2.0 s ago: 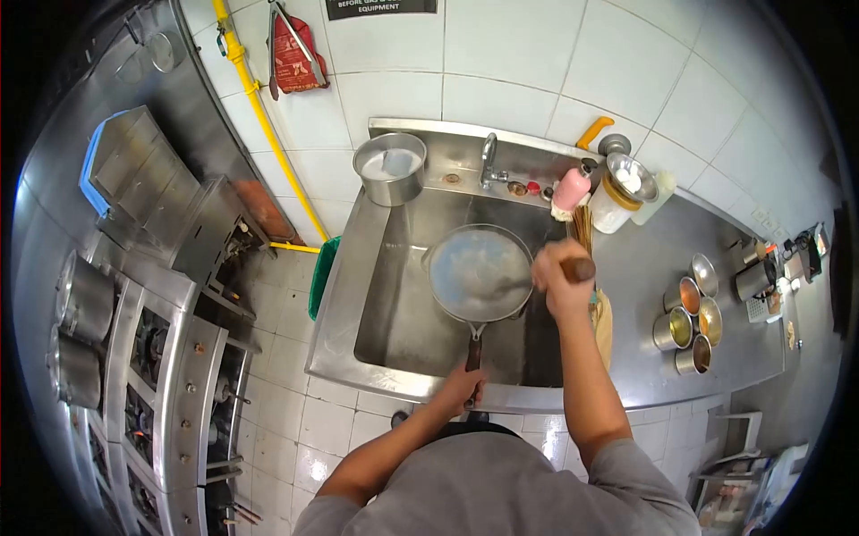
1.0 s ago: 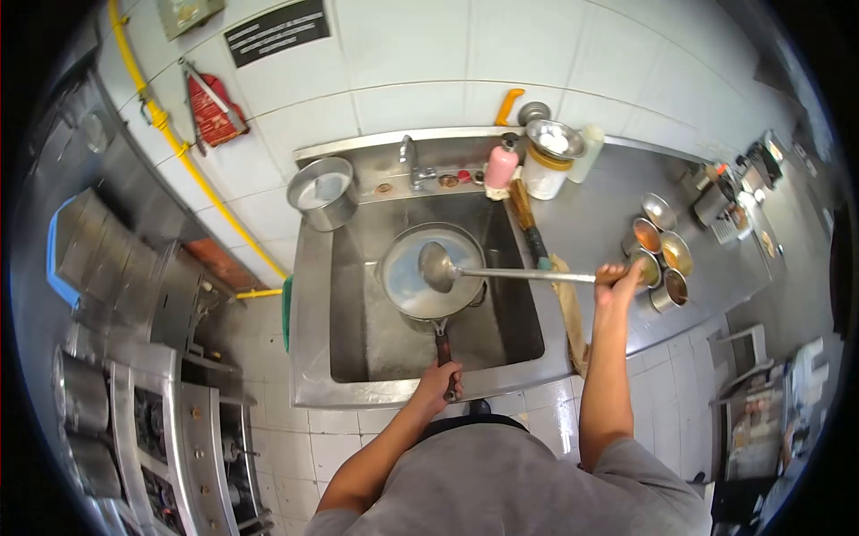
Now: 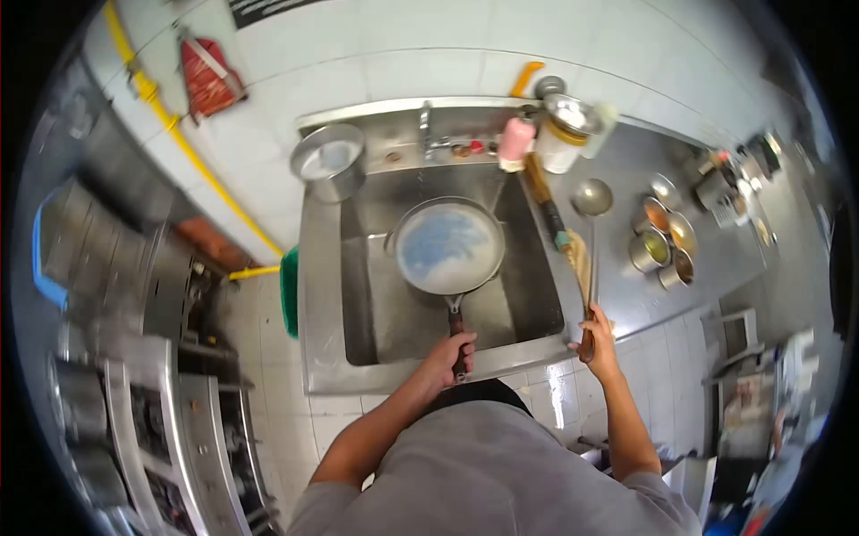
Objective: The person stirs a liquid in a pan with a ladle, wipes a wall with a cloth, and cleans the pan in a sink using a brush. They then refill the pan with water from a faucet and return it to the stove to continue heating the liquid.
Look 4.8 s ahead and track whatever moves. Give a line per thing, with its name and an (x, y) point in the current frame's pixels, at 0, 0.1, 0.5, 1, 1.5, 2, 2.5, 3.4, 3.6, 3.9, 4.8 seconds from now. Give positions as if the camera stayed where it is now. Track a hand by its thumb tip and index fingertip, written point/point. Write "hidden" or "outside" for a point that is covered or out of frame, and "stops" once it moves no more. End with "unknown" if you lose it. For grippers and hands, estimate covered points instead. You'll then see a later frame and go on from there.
long steel ladle with wooden handle: (593, 261) (591, 257) (588, 242) stops
blue cloth: (443, 241) (443, 241) (441, 233) (444, 234) (474, 175) (492, 165) (521, 162) (367, 233) stops
blue cloth: hidden hidden hidden hidden (514, 194) (514, 194) (514, 194) (514, 194) (419, 226) (434, 223) (428, 117)
left hand: (471, 334)/(464, 341) (470, 335)/(462, 340) (469, 331)/(463, 336) (433, 303)/(428, 304) (424, 195)/(419, 189) (427, 297)/(417, 303) (431, 326)/(423, 331) (454, 338)/(442, 332) (453, 338)/(441, 336) (430, 361)/(428, 362) (386, 360)/(390, 359)
right hand: (582, 333)/(585, 323) (585, 331)/(583, 321) (468, 251)/(464, 242) (442, 232)/(439, 233) (463, 139)/(463, 137) (488, 124)/(487, 120) (530, 123)/(528, 119) (423, 180)/(419, 178) (425, 226)/(421, 223) (418, 240)/(413, 233) (449, 53)/(440, 38)

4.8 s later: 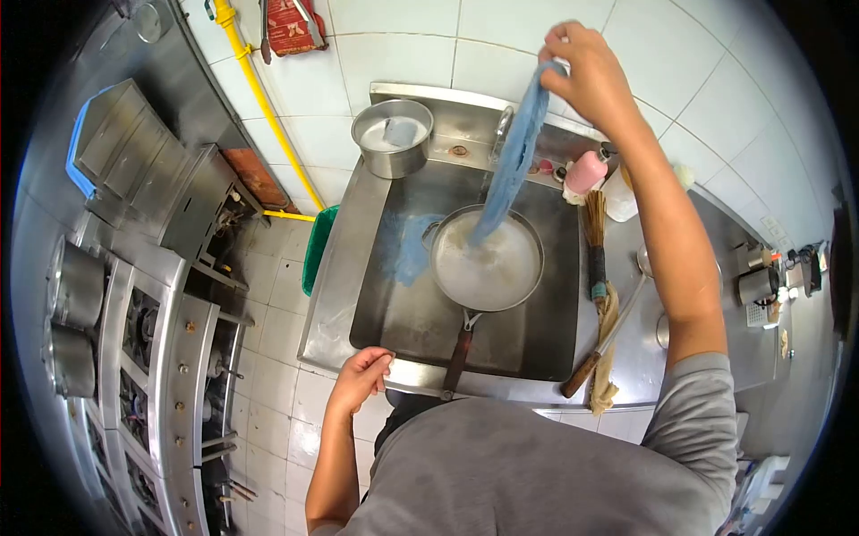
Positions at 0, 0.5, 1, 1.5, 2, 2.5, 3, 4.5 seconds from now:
frying pan with dark wooden handle: (486, 264) (486, 264) (486, 264) (486, 264) (484, 262) (485, 248) (492, 219) (484, 213)
long steel ladle with wooden handle: (620, 318) (620, 318) (620, 318) (620, 318) (620, 318) (620, 318) (636, 315) (592, 262)
blue cloth: (515, 154) (480, 89) (411, 308) stops
left hand: (387, 355)/(391, 355) (396, 354)/(399, 353) (422, 382)/(424, 373) (428, 390)/(426, 381) (470, 358)/(455, 353) (484, 348)/(477, 345) (500, 326)/(489, 322) (492, 313)/(482, 312)
right hand: (550, 69)/(546, 50) outside (543, 167)/(537, 155) (500, 198)/(495, 192) (470, 150)/(471, 151) (607, 290)/(611, 281) (608, 330)/(625, 320) (569, 280)/(564, 270)

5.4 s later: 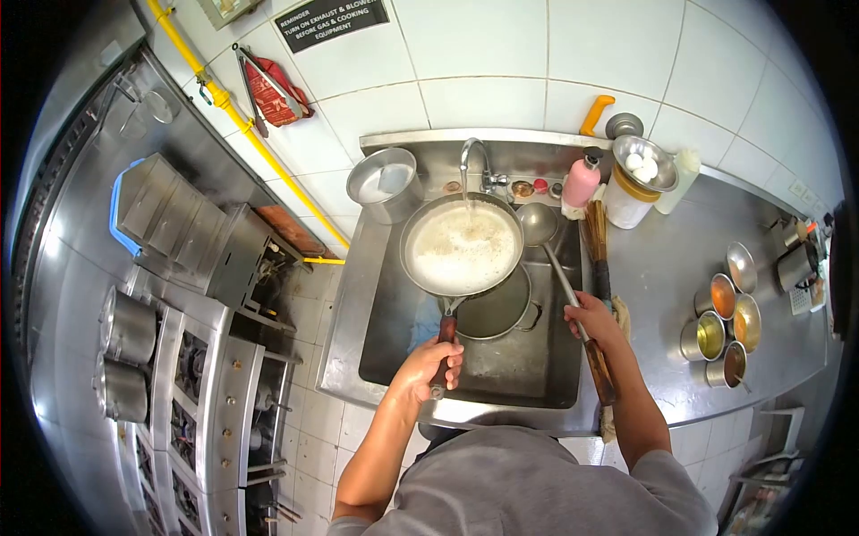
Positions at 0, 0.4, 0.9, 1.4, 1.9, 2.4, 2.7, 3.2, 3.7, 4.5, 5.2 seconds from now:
frying pan with dark wooden handle: (462, 251) (458, 254) (329, 331) (201, 432) (170, 443) (162, 436) (170, 435) stops
long steel ladle with wooden handle: (566, 288) (558, 283) (511, 279) (326, 370) (271, 380) (220, 344) (210, 330) (212, 325) (199, 342) stops
left hand: (461, 344)/(454, 344) (453, 353)/(446, 354) (333, 449)/(333, 445) (237, 494)/(237, 493) (191, 467)/(192, 468) (177, 455)/(178, 457) (183, 463)/(189, 457) (229, 463)/(231, 464) (262, 511)/(266, 510) outside outside
right hand: (567, 306)/(564, 301) (557, 301)/(554, 289) (513, 292)/(513, 293) (319, 362)/(321, 368) (271, 384)/(274, 383) (224, 354)/(227, 354) (214, 338)/(219, 336) (218, 335)/(213, 322) (194, 413)/(196, 413) outside outside

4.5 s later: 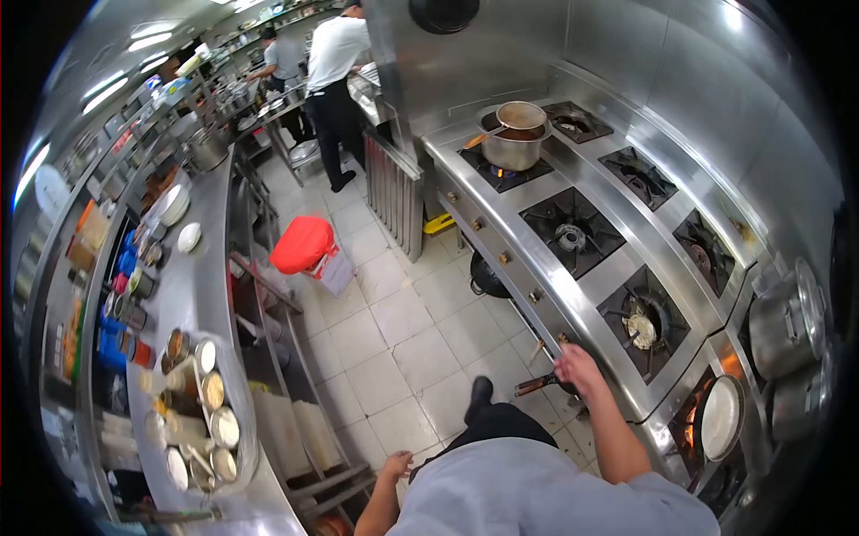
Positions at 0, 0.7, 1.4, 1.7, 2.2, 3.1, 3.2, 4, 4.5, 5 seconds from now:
mesh strainer with orange wooden handle: (517, 119) (515, 120) (720, 348) (724, 411) (715, 433) (720, 432) (720, 432) (719, 428) (722, 424) (720, 420)
left hand: (411, 450)/(409, 449) (365, 386)/(364, 386) (406, 332)/(406, 337) (411, 333)/(409, 333) (428, 376)/(426, 375) (514, 390)/(510, 389) (519, 390)/(515, 389) (500, 390)/(495, 390) (502, 400)/(497, 400) (669, 451)/(684, 440)
right hand: (566, 344)/(560, 347) (476, 130)/(473, 137) (668, 379)/(667, 379) (702, 431)/(694, 433) (699, 495)/(705, 494) outside outside (710, 475)/(712, 470) (715, 470)/(716, 470) (713, 455)/(708, 451)

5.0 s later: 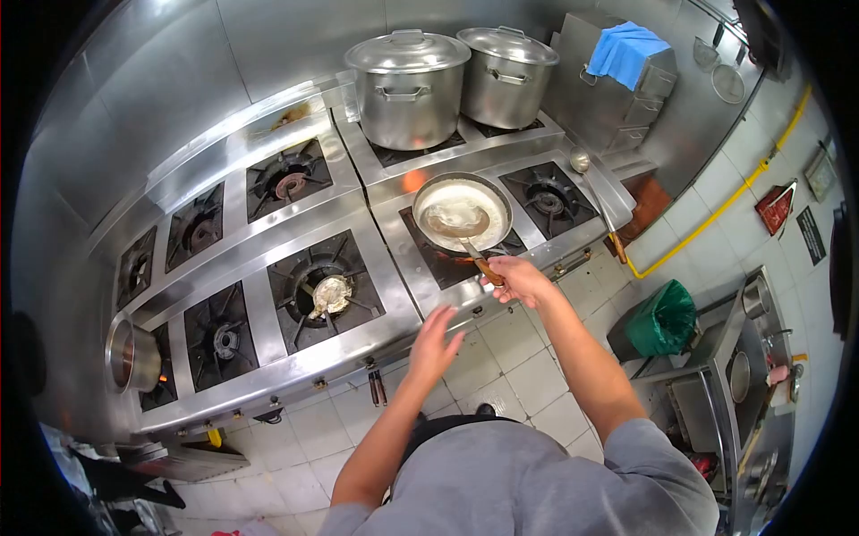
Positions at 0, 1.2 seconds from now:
left hand: (458, 333)/(452, 310) (506, 287)/(482, 274)
right hand: (493, 263)/(486, 262) (606, 247)/(613, 239)

